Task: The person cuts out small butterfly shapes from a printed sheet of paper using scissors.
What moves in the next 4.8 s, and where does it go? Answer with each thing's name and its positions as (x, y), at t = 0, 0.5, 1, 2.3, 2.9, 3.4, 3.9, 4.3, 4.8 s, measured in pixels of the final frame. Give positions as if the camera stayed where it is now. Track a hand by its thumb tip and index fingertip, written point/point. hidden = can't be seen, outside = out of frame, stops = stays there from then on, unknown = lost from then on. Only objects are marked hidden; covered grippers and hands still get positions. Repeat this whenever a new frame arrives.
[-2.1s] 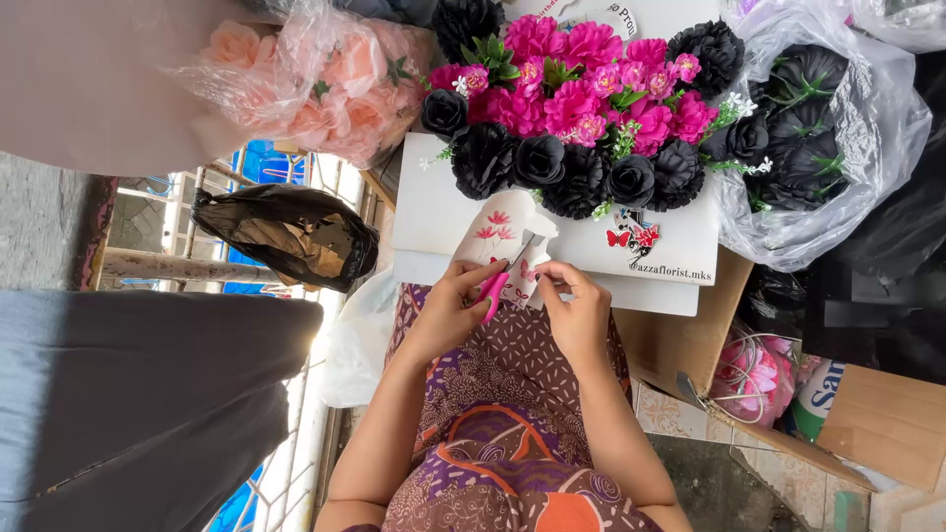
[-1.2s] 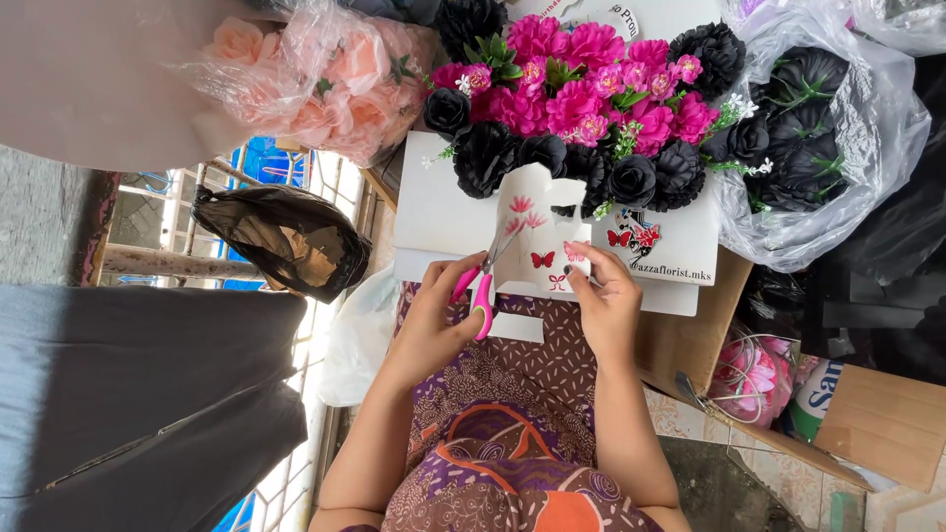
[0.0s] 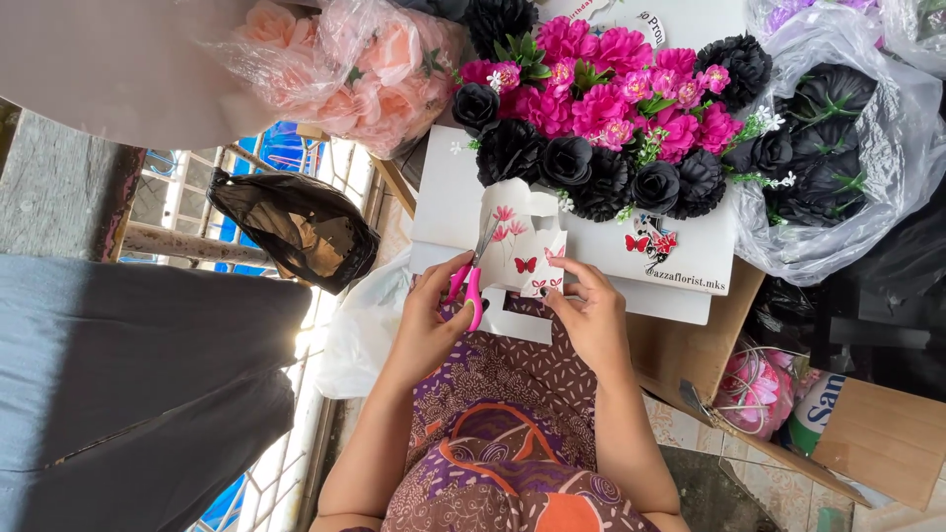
pink-handled scissors: (471, 272) (492, 346) (505, 320) (495, 314) (486, 323) (480, 329) (471, 338) (464, 340) (476, 343)
white sheet printed with flowers and butterflies: (520, 241) (566, 239) (560, 228) (533, 234) (515, 247) (512, 251) (506, 263) (500, 270) (500, 271)
left hand: (474, 305)/(471, 255) (473, 380)/(500, 314) (489, 356)/(508, 297) (486, 331)/(507, 300) (484, 331)/(497, 296) (485, 325)/(498, 296) (487, 325)/(504, 299) (479, 329)/(495, 310) (474, 340)/(498, 310)
right hand: (547, 290)/(550, 258) (582, 300)/(587, 269) (571, 294)/(586, 259) (565, 298)/(573, 258) (553, 310)/(557, 266) (551, 313)/(553, 270) (547, 313)/(548, 269) (546, 321)/(542, 279) (538, 325)/(535, 277)

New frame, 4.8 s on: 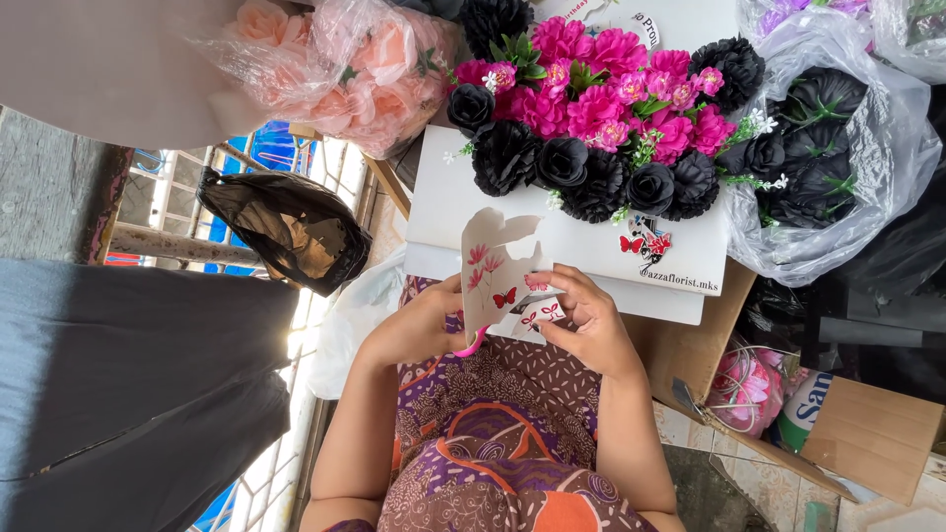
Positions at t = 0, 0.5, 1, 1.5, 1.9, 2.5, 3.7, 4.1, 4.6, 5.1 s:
pink-handled scissors: (475, 344) (463, 342) (492, 315) (495, 318) (496, 324) (507, 321) (503, 328) (502, 329) (509, 323) (510, 322)
white sheet printed with flowers and butterflies: (498, 272) (494, 273) (512, 253) (540, 235) (541, 232) (534, 243) (523, 259) (521, 258) (529, 244) (524, 244)
left hand: (472, 341)/(496, 312) (477, 335)/(493, 313) (475, 333)/(492, 316) (470, 345)/(498, 305) (474, 358)/(495, 317) (484, 351)/(512, 309) (476, 355)/(511, 317) (469, 356)/(509, 316) (486, 353)/(515, 313) (488, 351)/(517, 310)
right hand: (537, 326)/(533, 279) (534, 327)/(527, 278) (535, 320)/(536, 270) (553, 301)/(552, 269) (554, 298)/(562, 261) (549, 306)/(555, 265) (548, 316)/(549, 279) (547, 317)/(548, 280) (545, 309)/(550, 269) (543, 306)/(548, 269)

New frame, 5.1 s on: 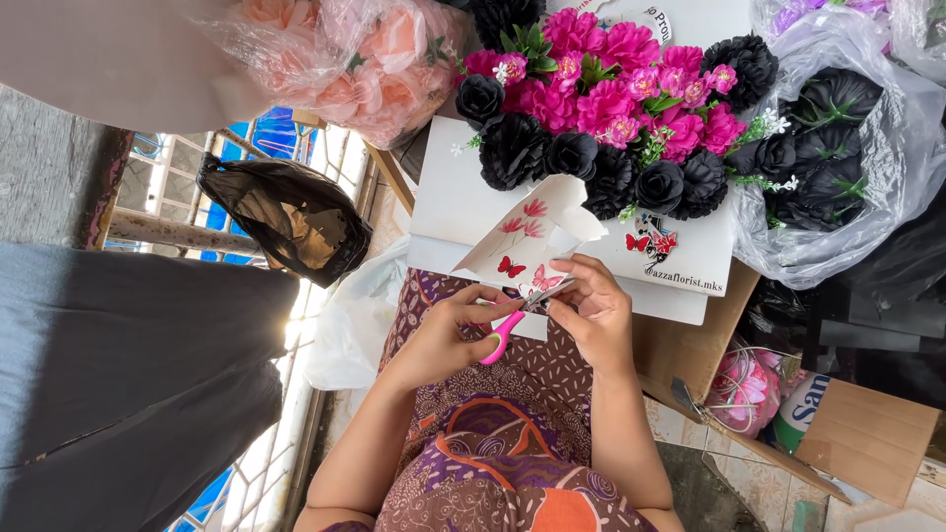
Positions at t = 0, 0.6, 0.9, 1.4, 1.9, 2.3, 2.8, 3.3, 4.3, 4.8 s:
pink-handled scissors: (514, 316) (515, 316) (510, 318) (480, 294) (472, 266) (490, 258) (496, 300) (517, 318) (523, 310) (524, 307)
white sheet printed with flowers and butterflies: (531, 238) (528, 239) (529, 232) (584, 160) (606, 137) stops
small paper piece with two red butterflies: hidden hidden hidden (540, 260) (526, 279) (513, 292) (568, 254) stops
left hand: (492, 345)/(522, 305) (492, 343)/(524, 305) (488, 347)/(521, 304) (468, 323)/(487, 274) (472, 293)/(471, 245) (501, 282)/(484, 230) (489, 336)/(502, 274) (501, 354)/(529, 297) (507, 346)/(532, 288) (508, 339)/(534, 286)
right hand: (547, 301)/(554, 264) (547, 303)/(552, 264) (544, 302)/(554, 256) (564, 266)/(594, 198) (558, 282)/(586, 230) (536, 312)/(540, 296) (567, 288)/(572, 261) (571, 287)/(585, 264) (563, 282)/(582, 263) (562, 277)/(581, 258)

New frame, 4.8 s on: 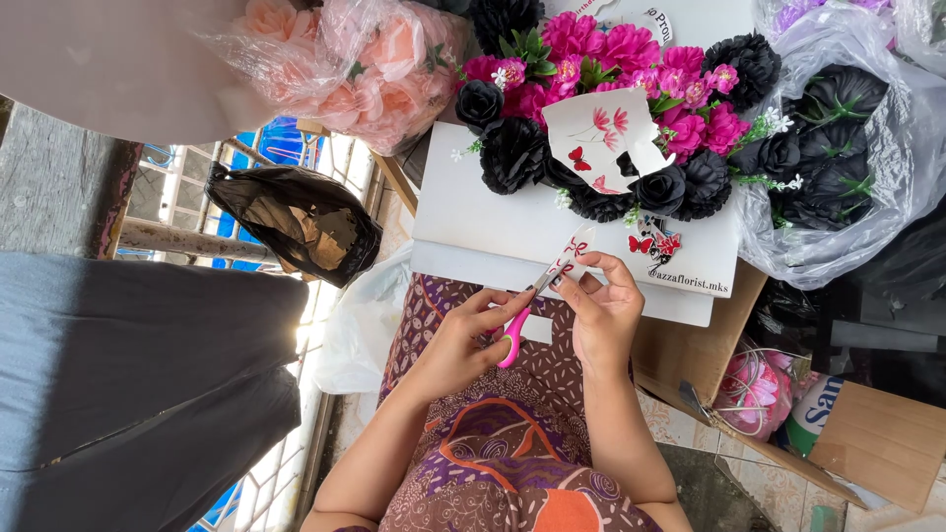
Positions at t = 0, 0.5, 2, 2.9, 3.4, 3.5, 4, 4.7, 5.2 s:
small paper piece with two red butterflies: (569, 259) (564, 261) (559, 275) (558, 273) (564, 265) (573, 260) (570, 253) (571, 256) (579, 254)
right hand: (562, 279)/(580, 260) (559, 287)/(576, 261) (558, 301)/(563, 268) (568, 291)/(566, 266) (559, 292)/(561, 267) (562, 285)/(570, 262) (557, 277)/(571, 257) (557, 278)/(573, 256) (566, 275)/(585, 250)

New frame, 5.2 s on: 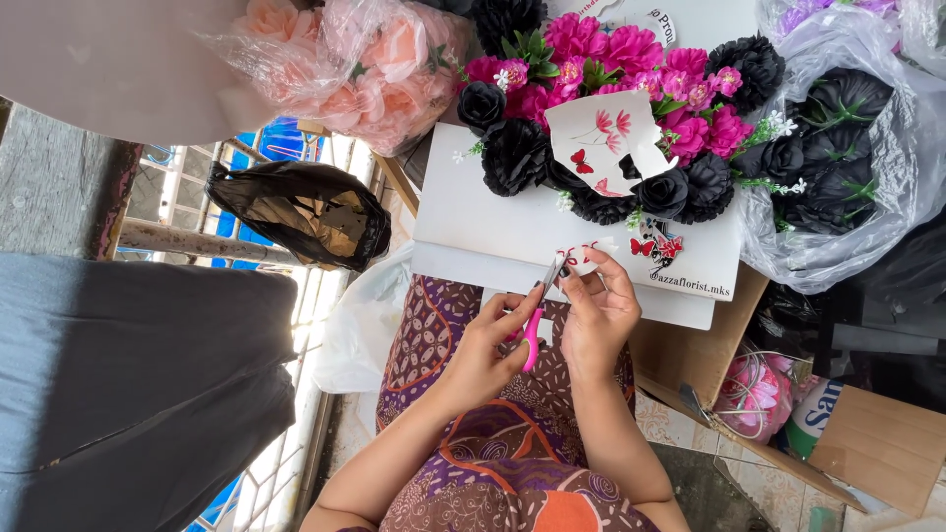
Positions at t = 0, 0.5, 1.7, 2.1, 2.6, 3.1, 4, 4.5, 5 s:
pink-handled scissors: (537, 310) (537, 307) (533, 306) (531, 306) (530, 308) (485, 281) (492, 256) (504, 260) (524, 313)
small paper piece with two red butterflies: (581, 254) (578, 253) (570, 254) (568, 257) (566, 260) (567, 268) (531, 273) (531, 267) (587, 249)
left hand: (527, 345)/(544, 288) (526, 342)/(544, 284) (524, 338)/(542, 282) (523, 339)/(541, 283) (519, 339)/(542, 285) (501, 309)/(484, 237) (521, 277)/(498, 226) (527, 284)/(507, 228) (506, 351)/(536, 294)
right hand: (567, 275)/(587, 251) (562, 272)/(583, 247) (559, 277)/(573, 252) (560, 278)/(574, 253) (558, 282)/(574, 257) (565, 284)/(571, 258) (544, 301)/(551, 280) (548, 299)/(547, 277) (584, 277)/(596, 251)

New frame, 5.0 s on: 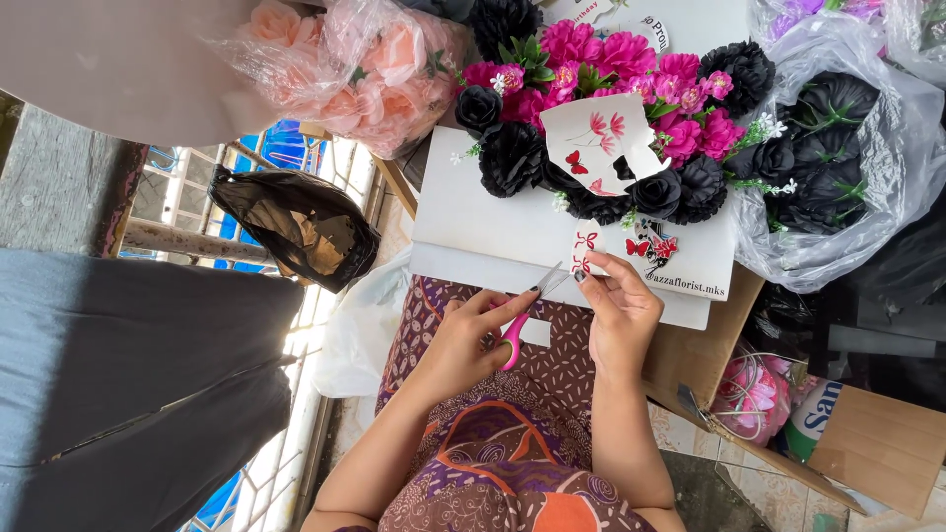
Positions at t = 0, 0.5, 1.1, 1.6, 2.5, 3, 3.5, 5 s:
pink-handled scissors: (522, 313) (522, 313) (528, 311) (526, 311) (527, 312) (526, 311) (476, 260) (458, 248)
small paper piece with two red butterflies: (584, 251) (561, 259) (565, 258) (560, 263) (563, 264) (561, 265) (530, 275) (494, 258)
left hand: (505, 352)/(534, 295) (505, 344)/(538, 297) (509, 344)/(542, 293) (510, 343)/(544, 294) (508, 347)/(545, 296) (505, 347)/(544, 295) (498, 289)/(470, 214) (483, 259)/(458, 213)
right hand: (581, 279)/(593, 253) (564, 286)/(575, 257) (564, 282)/(574, 254) (560, 287)/(570, 258) (561, 292)/(572, 261) (558, 291)/(569, 259) (538, 295)/(538, 264) (571, 263)/(567, 251)

